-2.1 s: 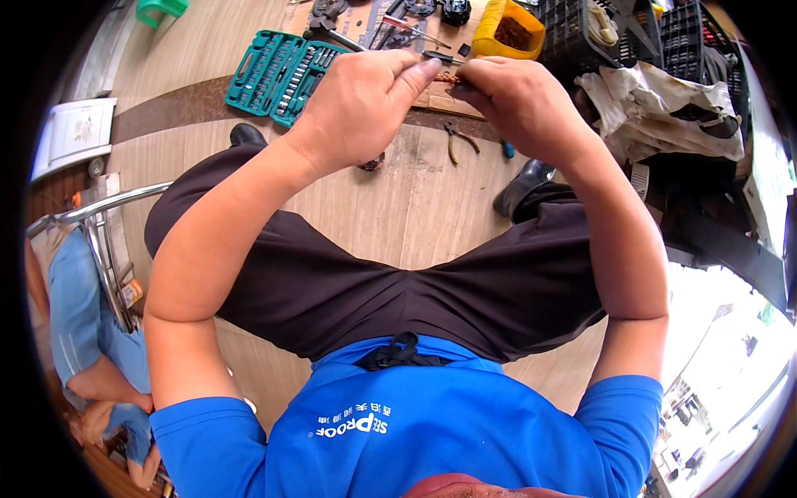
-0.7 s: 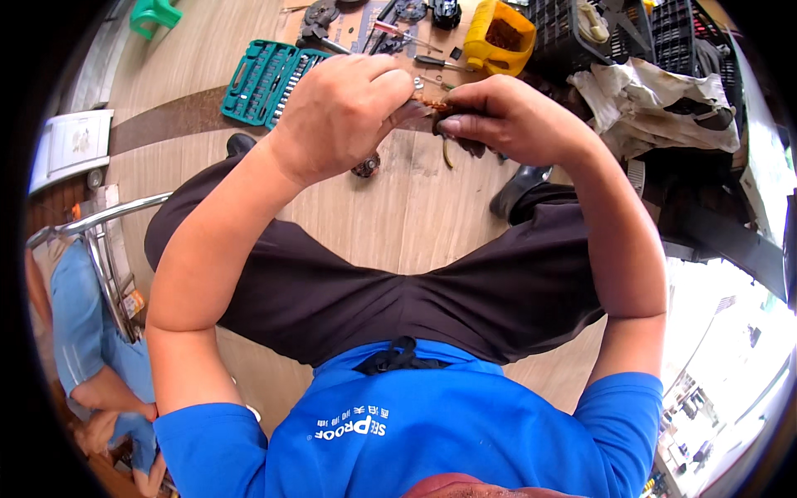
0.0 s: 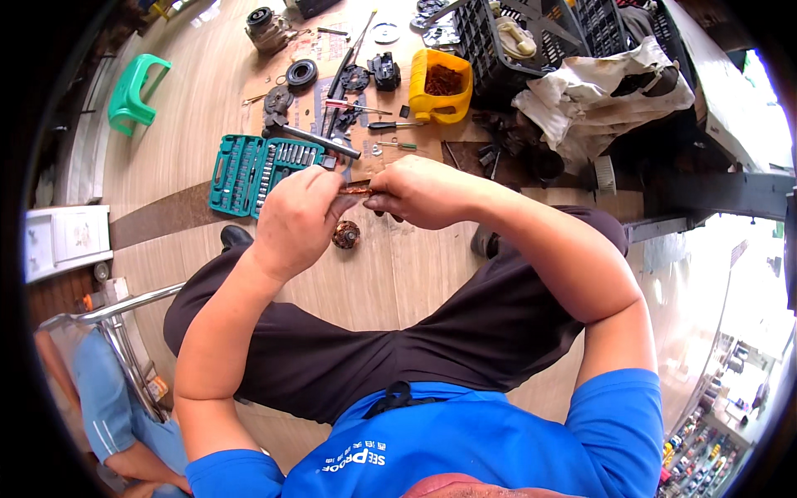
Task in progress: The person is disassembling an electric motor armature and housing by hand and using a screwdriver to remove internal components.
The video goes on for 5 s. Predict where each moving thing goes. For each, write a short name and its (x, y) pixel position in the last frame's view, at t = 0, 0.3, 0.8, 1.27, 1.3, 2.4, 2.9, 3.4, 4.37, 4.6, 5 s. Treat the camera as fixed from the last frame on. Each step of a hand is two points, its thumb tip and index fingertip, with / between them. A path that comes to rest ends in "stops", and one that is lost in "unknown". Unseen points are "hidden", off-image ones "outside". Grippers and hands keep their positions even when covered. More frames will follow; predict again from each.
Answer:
twisted copper wire bundle: (355, 190) (357, 193) (358, 166) (357, 172) (356, 171) (352, 183) (353, 184) (362, 185) (354, 184) stops
left hand: (346, 198)/(336, 189) (341, 197)/(330, 189) (334, 168)/(327, 182) (332, 171)/(328, 184) (333, 172)/(328, 185) (332, 173)/(334, 198) (330, 195)/(320, 191) (338, 193)/(322, 198) (339, 182)/(339, 207) (337, 182)/(330, 189) (337, 189)/(321, 191)
right hand: (373, 206)/(384, 201) (378, 205)/(385, 194) (395, 179)/(389, 152) (381, 179)/(383, 163) (381, 179)/(384, 164) (384, 185)/(387, 177) (378, 197)/(384, 180) (381, 195)/(393, 178) (383, 192)/(390, 180) (374, 194)/(387, 187) (372, 203)/(386, 188)

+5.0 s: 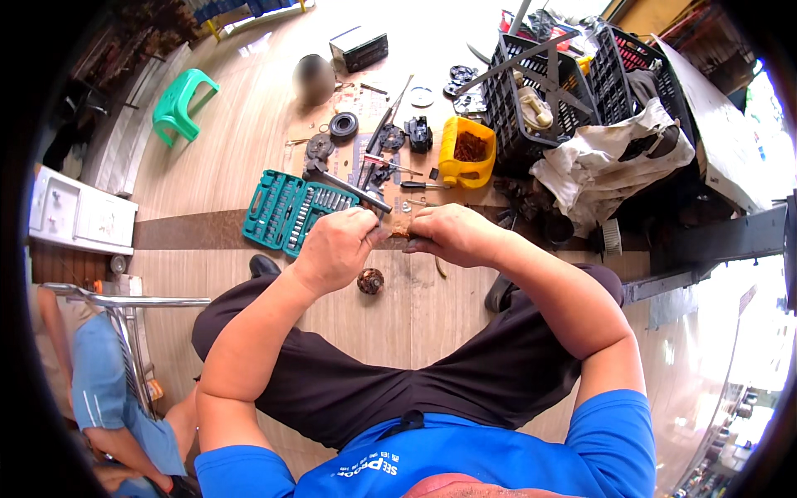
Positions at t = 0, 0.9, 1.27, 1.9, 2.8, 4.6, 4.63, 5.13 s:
twisted copper wire bundle: (398, 230) (397, 212) (389, 209) (400, 200) hidden hidden hidden hidden
left hand: (385, 232)/(370, 232) (372, 201)/(379, 218) (371, 200)/(387, 202) (364, 186)/(376, 191) (348, 250)/(345, 228) (425, 225)/(435, 214) (424, 223)/(434, 212) (426, 217)/(437, 207)
right hand: (411, 248)/(423, 237) (413, 232)/(423, 232) (403, 231)/(416, 244) (407, 219)/(414, 233) (471, 174)/(475, 182) (547, 154)/(545, 155) stops

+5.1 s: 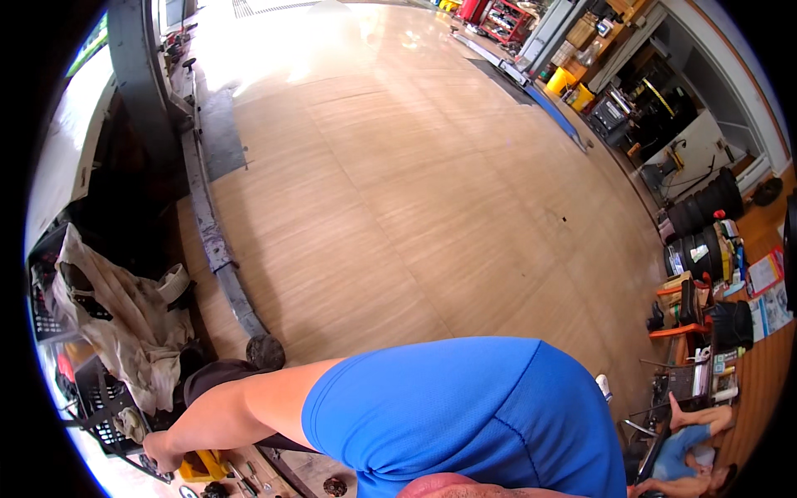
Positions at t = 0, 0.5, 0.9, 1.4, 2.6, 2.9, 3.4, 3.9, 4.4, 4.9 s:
copper-wound motor armature: (335, 486) (335, 486) (335, 486) (335, 486) (338, 488) outside outside outside outside outside
left hand: (264, 476)/(251, 469) outside outside outside outside outside outside outside outside outside
right hand: (164, 471)/(165, 465) (162, 441)/(160, 436) (218, 442)/(211, 426) (312, 428)/(313, 425) (341, 482)/(331, 470) outside outside outside outside outside

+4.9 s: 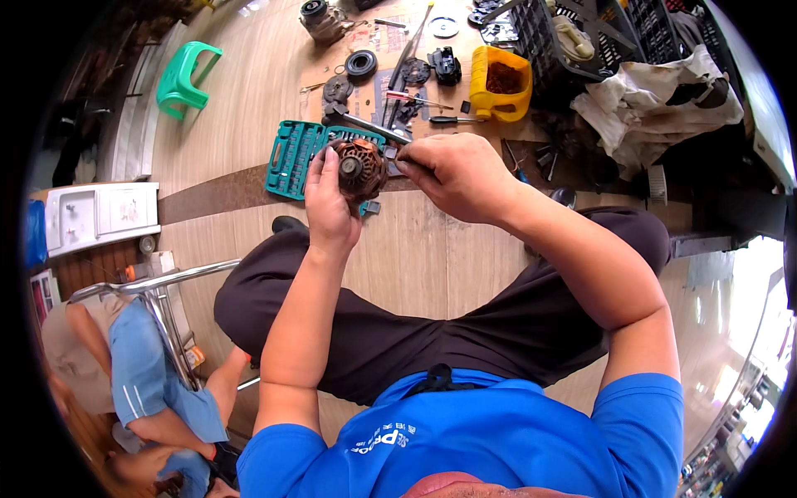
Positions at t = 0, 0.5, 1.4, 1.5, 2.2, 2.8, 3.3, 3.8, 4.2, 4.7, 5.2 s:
copper-wound motor armature: (359, 169) (337, 169) (301, 174) (313, 175) (365, 188) (376, 186) (337, 173) (360, 194) (310, 162) (277, 165) (287, 161)
left hand: (327, 152)/(342, 142) (303, 157)/(330, 144) (271, 167)/(303, 140) (282, 170)/(316, 143) (325, 167)/(359, 154) (334, 158)/(364, 146) (302, 160)/(322, 147) (335, 158)/(363, 155) (281, 156)/(295, 149) (261, 156)/(279, 138) (267, 146)/(282, 140)
right hand: (407, 170)/(419, 168) (450, 196)/(451, 197) (463, 157)/(465, 159) (465, 155)/(468, 151) (408, 184)/(411, 178) (438, 170)/(444, 168) (428, 236)/(439, 230) (497, 122)/(493, 121) (516, 149)/(517, 153) (524, 146)/(523, 147) (645, 136)/(642, 121)

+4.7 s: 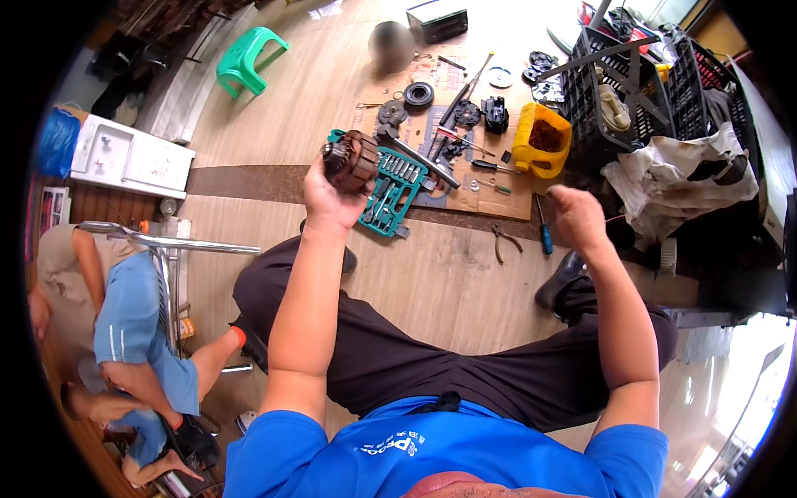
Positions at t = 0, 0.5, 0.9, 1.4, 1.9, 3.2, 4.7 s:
copper-wound motor armature: (350, 161) (358, 160) (363, 156) (350, 143) (413, 182) (405, 177) (343, 156)
left hand: (326, 151)/(348, 140) (333, 144)/(347, 143) (329, 145)/(351, 139) (319, 136)/(344, 124) (383, 155)/(416, 149) (375, 156)/(399, 152) (319, 148)/(340, 137)
right hand: (557, 200)/(556, 201) (662, 201)/(661, 188) (684, 362)/(686, 369) (600, 446)/(615, 411) (459, 214)/(454, 215) (451, 261)/(460, 262) (551, 227)/(541, 219)

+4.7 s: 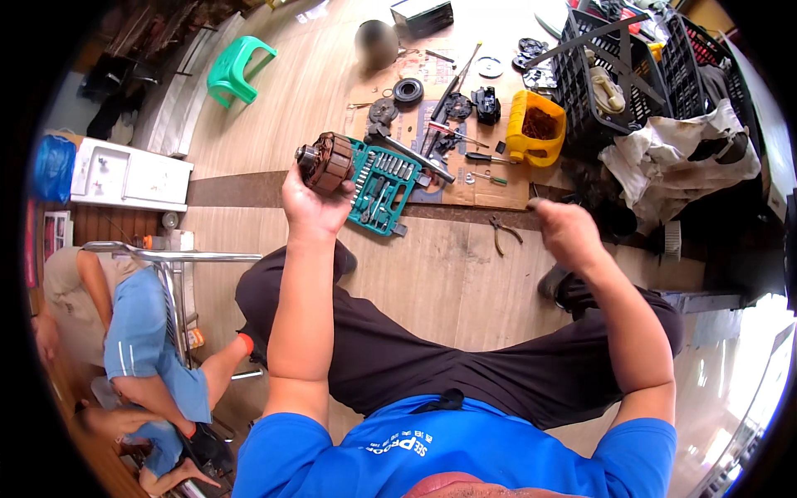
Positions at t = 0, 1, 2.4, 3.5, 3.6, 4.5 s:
copper-wound motor armature: (326, 162) (418, 200) (372, 179) (386, 187) (375, 190) (413, 215)
left hand: (302, 156)/(322, 143) (401, 166)/(420, 167) (340, 162)/(369, 155) (355, 163)/(383, 160) (346, 165)/(376, 163) (393, 183)/(409, 185)
right hand: (545, 218)/(535, 211) (463, 209)/(473, 210) (524, 182)/(522, 182) (569, 433)/(579, 425) (573, 451)/(584, 429) (449, 242)/(452, 260)

